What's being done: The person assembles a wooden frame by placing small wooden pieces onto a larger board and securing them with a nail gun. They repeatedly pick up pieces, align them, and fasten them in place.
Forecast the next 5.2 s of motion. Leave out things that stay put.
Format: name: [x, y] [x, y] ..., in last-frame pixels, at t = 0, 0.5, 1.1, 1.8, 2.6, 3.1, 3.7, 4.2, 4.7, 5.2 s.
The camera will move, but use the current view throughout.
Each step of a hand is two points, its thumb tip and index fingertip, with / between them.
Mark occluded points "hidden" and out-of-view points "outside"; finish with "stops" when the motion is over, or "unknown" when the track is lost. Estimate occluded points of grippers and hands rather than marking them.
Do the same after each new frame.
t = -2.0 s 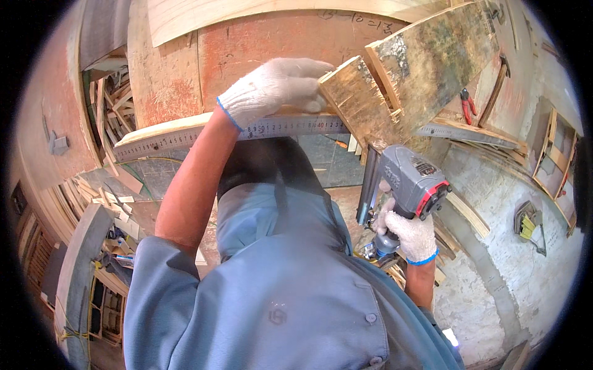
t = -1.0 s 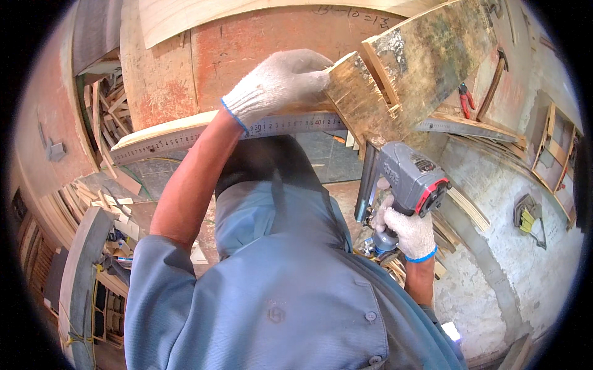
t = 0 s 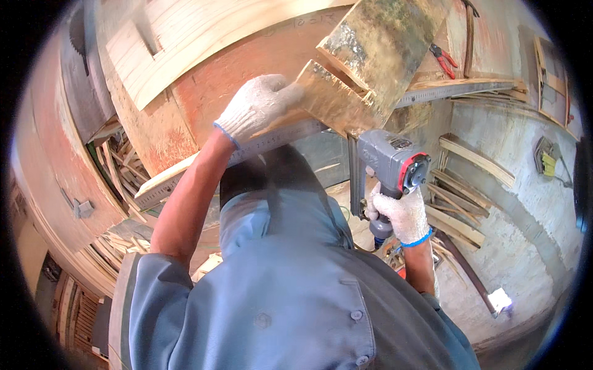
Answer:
gray and red pneumatic nail gun: [384, 174] [377, 178] [358, 178] [348, 178] [422, 144] [438, 62] [441, 73] stops
stained slotted board with wooden frame: [385, 51] [387, 56] [391, 51] [391, 51] [396, 33] outside outside [279, 11] outside outside
pale plywood panel with two slots: [236, 17] [236, 17] [236, 17] [236, 17] [236, 17] [236, 17] [236, 17] [236, 17] outside outside
left hand: [300, 92]/[287, 102] [319, 106]/[301, 114] [275, 90]/[278, 103] [274, 88]/[282, 104] [345, 36]/[340, 49] [268, 32]/[237, 36] [121, 88]/[108, 91] [138, 97]/[138, 107] [103, 87]/[114, 86] [52, 113]/[69, 90]
right hand: [375, 199]/[373, 187] [365, 199]/[364, 185] [344, 200]/[343, 180] [335, 194]/[338, 183] [426, 155]/[422, 159] [447, 77]/[452, 68] [428, 9]/[431, 5] outside outside outside

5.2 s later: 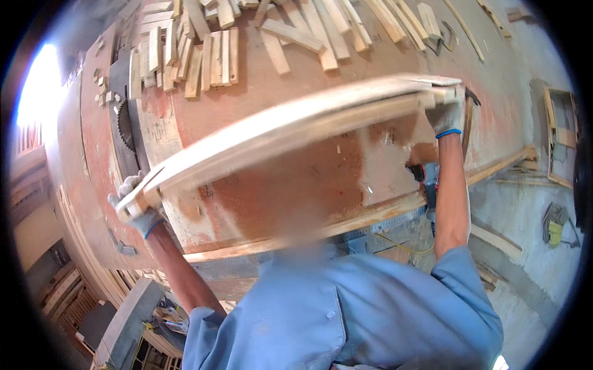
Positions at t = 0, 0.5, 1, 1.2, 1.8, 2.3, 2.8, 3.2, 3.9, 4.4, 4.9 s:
stained slotted board with wooden frame: [292, 143] [310, 164] hidden hidden hidden hidden hidden hidden hidden hidden hidden
pale plywood panel with two slots: [283, 120] [285, 103] [300, 118] [297, 120] [300, 124] [284, 129] [283, 126] [285, 126] [285, 133] [290, 143] [319, 134]
left hand: [116, 195]/[130, 184] [167, 190]/[168, 186] [173, 194]/[171, 186] [172, 194]/[168, 188] [175, 195]/[178, 197] [187, 203]/[167, 188] [189, 201]/[169, 190] [190, 204]/[172, 189] [186, 204]/[177, 194] [188, 188]/[171, 177] [302, 102]/[302, 92]
right hand: [450, 84]/[434, 77] [413, 108]/[412, 100] [411, 133]/[409, 128] [410, 135]/[408, 127] [410, 139]/[407, 130] [419, 134]/[419, 124] [423, 132]/[420, 122] [425, 134]/[422, 125] [425, 134]/[426, 127] [414, 144]/[420, 137] [411, 150]/[417, 142]

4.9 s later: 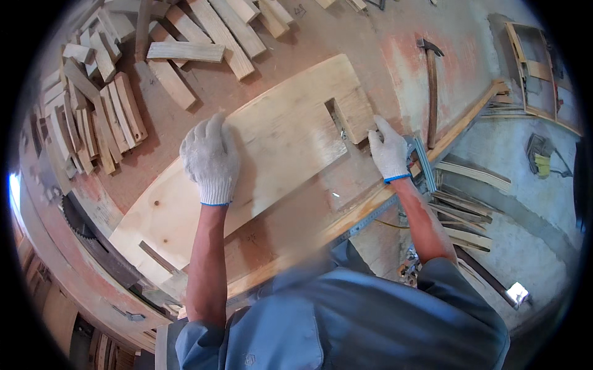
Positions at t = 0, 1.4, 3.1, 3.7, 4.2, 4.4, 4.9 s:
gray and red pneumatic nail gun: [417, 162] [417, 162] [394, 119] [389, 107] [339, 186] [295, 260] [242, 309]
pale plywood panel with two slots: [259, 153] [233, 148] stops
left hand: [224, 130]/[221, 118] [211, 123]/[206, 114] [226, 122]/[220, 116] [228, 123]/[222, 117] [318, 234]/[319, 215] [323, 297]/[327, 266] [243, 319]/[230, 298]
right hand: [372, 134]/[377, 120] [329, 175]/[332, 169] [388, 129]/[384, 125] [384, 118]/[379, 115] [363, 204]/[340, 214] [325, 252]/[294, 248] [268, 316]/[239, 304]

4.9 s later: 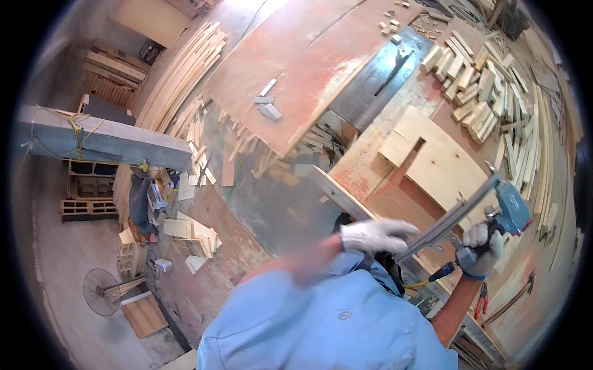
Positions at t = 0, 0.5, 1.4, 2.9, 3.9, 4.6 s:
gray and red pneumatic nail gun: [491, 220] [464, 233] [470, 248] [489, 318] [512, 274] [522, 248]
silver strip of nails: [264, 100] [325, 119] [475, 194] hidden hidden hidden
left hand: [400, 239]/[409, 222] [269, 94]/[264, 94] [447, 193]/[450, 187] [464, 301]/[467, 294] [474, 209]/[483, 198] [476, 210]/[486, 199]
right hand: [498, 234]/[485, 219] [469, 239]/[455, 243] [471, 269]/[471, 239] [487, 333]/[495, 315] [513, 273]/[509, 270] [522, 246]/[517, 244]

